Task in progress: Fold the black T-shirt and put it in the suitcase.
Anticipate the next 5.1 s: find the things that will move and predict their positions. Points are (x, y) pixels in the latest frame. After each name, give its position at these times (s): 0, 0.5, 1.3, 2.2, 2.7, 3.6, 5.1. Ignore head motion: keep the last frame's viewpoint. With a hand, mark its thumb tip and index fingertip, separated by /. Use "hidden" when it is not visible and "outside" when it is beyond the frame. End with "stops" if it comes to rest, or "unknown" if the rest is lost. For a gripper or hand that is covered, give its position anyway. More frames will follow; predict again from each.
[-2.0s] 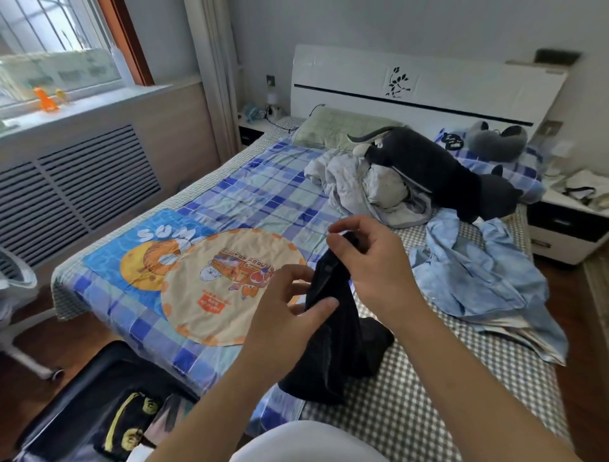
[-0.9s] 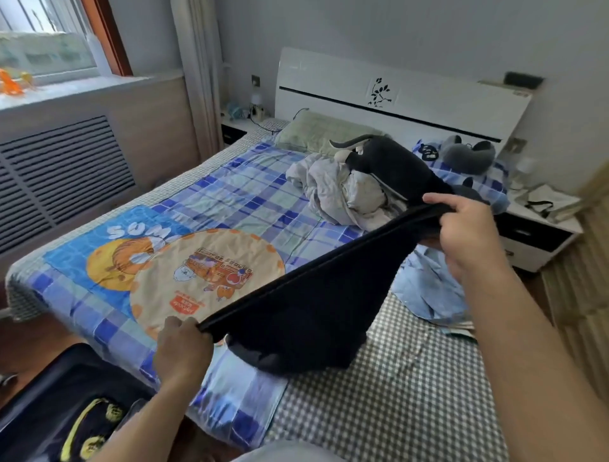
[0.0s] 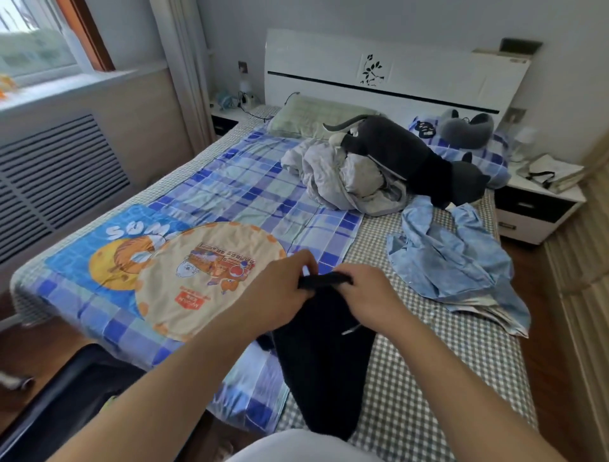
black T-shirt: (324, 352) (323, 324) (292, 352) (258, 440) (254, 412) (145, 135) (121, 87)
left hand: (309, 284)/(315, 278) (285, 333)/(275, 328) (155, 342)/(173, 328) (101, 445)/(122, 436) (115, 402)/(124, 406) outside outside
right hand: (336, 280)/(328, 285) (384, 253)/(363, 247) (376, 353)/(374, 336) outside outside (260, 102)/(252, 80) (229, 51)/(222, 44)

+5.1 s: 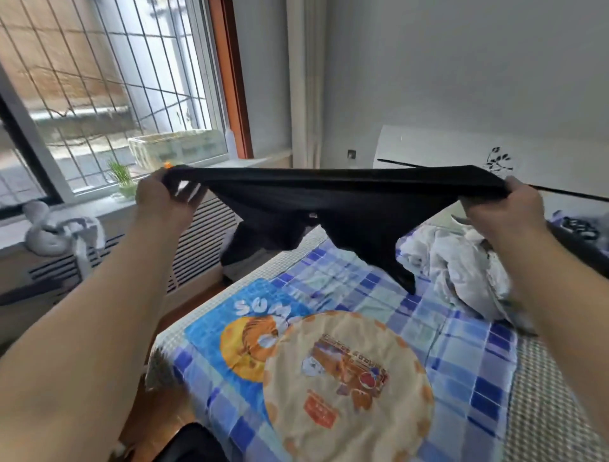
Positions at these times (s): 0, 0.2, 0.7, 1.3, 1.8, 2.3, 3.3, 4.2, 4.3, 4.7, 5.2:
black T-shirt: (328, 200) (331, 247) (327, 382) (330, 390) (327, 381) (336, 361) (329, 352) (334, 356) (335, 361) (331, 371) (336, 376)
left hand: (175, 174)/(185, 171) (183, 254)/(187, 250) outside outside (327, 342)/(320, 331) (328, 345)/(321, 334) (315, 305)/(316, 296) (350, 314)/(344, 307) (358, 348)/(354, 337) (343, 457)/(338, 445) outside
right hand: (491, 186)/(478, 179) (483, 251)/(466, 241) outside outside/(452, 461) (389, 316)/(392, 312) (386, 304)/(389, 304) (414, 331)/(420, 336) (420, 339)/(432, 336) (416, 357)/(425, 351) outside outside

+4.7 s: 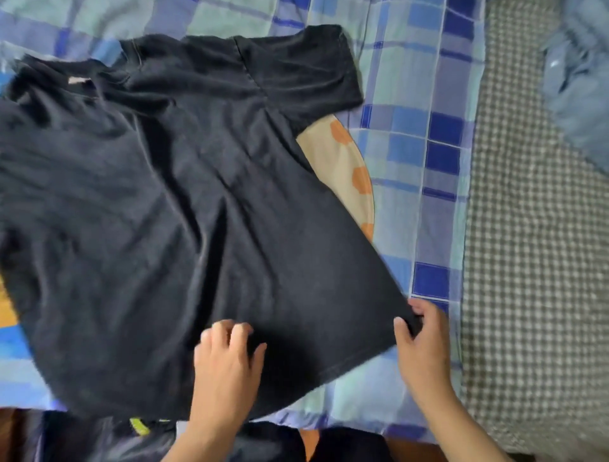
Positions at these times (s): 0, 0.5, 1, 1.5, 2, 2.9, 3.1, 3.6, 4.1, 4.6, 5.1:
black T-shirt: (186, 224) (197, 238) (207, 252) (200, 251) (197, 254) (181, 257) (186, 268) (196, 254) (200, 275) (200, 256) (185, 254)
left hand: (261, 345)/(247, 334) (292, 397)/(284, 389) (282, 403)/(272, 404) (275, 406)/(274, 406) (286, 422)/(272, 403) outside outside (160, 422)/(139, 403) outside outside outside
right hand: (398, 323)/(405, 303) (407, 334)/(401, 301) (421, 328)/(419, 322) (425, 328)/(419, 321) (423, 337)/(414, 332) (440, 327)/(431, 335) (436, 326)/(423, 328) (429, 346)/(415, 348) (437, 346)/(433, 351) (230, 220)/(217, 198) (227, 205)/(210, 172)

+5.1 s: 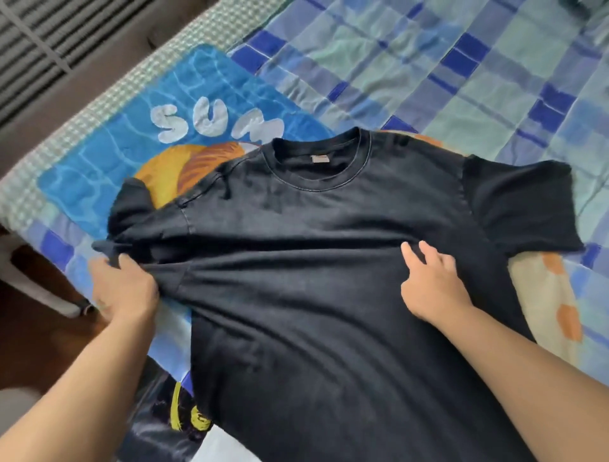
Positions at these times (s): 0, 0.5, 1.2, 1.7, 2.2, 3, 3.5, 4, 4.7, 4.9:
black T-shirt: (347, 300) (335, 285) (339, 276) (360, 320) (359, 323) (360, 325) (345, 288) (352, 262) (385, 286) (368, 310)
left hand: (120, 258)/(110, 264) (251, 160)/(247, 147) (251, 242)/(233, 210) (190, 265)/(168, 276) (184, 345)/(173, 351) (225, 415)/(212, 390) (412, 274)/(408, 240) (440, 214)/(431, 190) (407, 174)/(438, 193) (426, 220)/(404, 201)
right hand: (414, 278)/(408, 239) (406, 144)/(407, 126) (364, 208)/(373, 174) (392, 281)/(397, 247) (524, 366)/(554, 342) outside (537, 201)/(545, 212) (552, 187)/(552, 195) (485, 212)/(480, 182) (589, 373)/(590, 366)

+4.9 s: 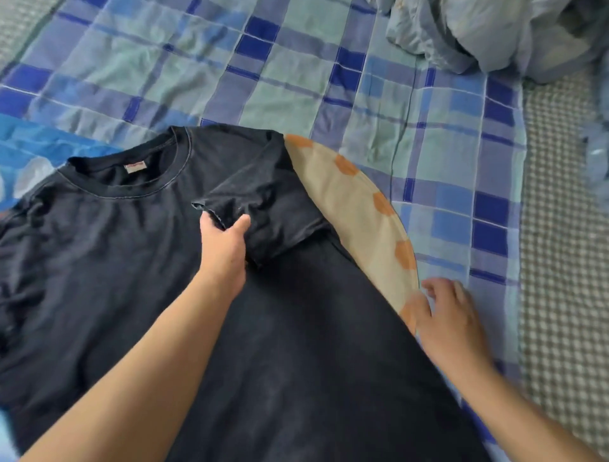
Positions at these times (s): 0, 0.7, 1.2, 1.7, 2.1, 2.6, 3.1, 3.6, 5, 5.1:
black T-shirt: (224, 324) (188, 367) (151, 368) (172, 354) (271, 350) (304, 332) (328, 259) (317, 260) (351, 418) (345, 405)
left hand: (247, 215)/(229, 202) (116, 218)/(109, 171) (8, 277)/outside outside (255, 410)/(264, 381) (249, 186)/(258, 174) (273, 143)/(255, 102) (150, 251)/(109, 268) (160, 350)/(146, 356) (150, 310)/(137, 318)
right hand: (417, 295)/(422, 287) outside outside outside (516, 390)/(525, 389) (530, 368)/(535, 378) (512, 256)/(523, 269) (446, 388)/(440, 408) (481, 371)/(479, 342) (427, 339)/(434, 308)

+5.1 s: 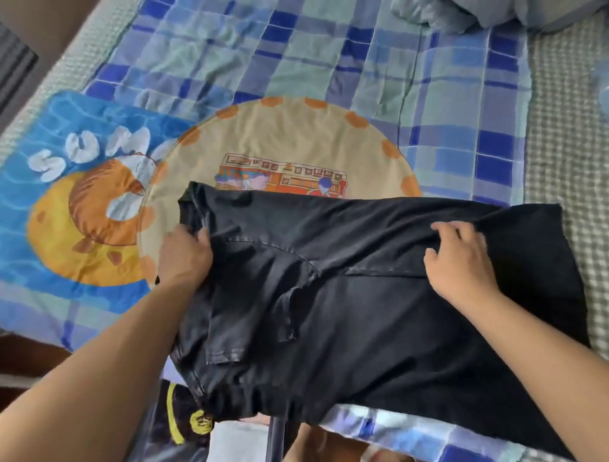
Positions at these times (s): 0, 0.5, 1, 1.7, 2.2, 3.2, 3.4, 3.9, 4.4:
left hand: (200, 227)/(191, 238) (164, 193)/(174, 187) (220, 239)/(195, 250) (228, 252)/(218, 279) (304, 296)/(303, 285) (311, 271)/(320, 271) (311, 283)/(327, 275) (323, 297)/(327, 289) (319, 301)/(337, 293)
right hand: (430, 247)/(437, 224) (412, 255)/(428, 227) (520, 310)/(525, 275) (539, 300)/(524, 273) (526, 328)/(515, 300) (603, 344)/(582, 325) (599, 350)/(580, 331) (549, 329)/(554, 331) (593, 349)/(565, 335)

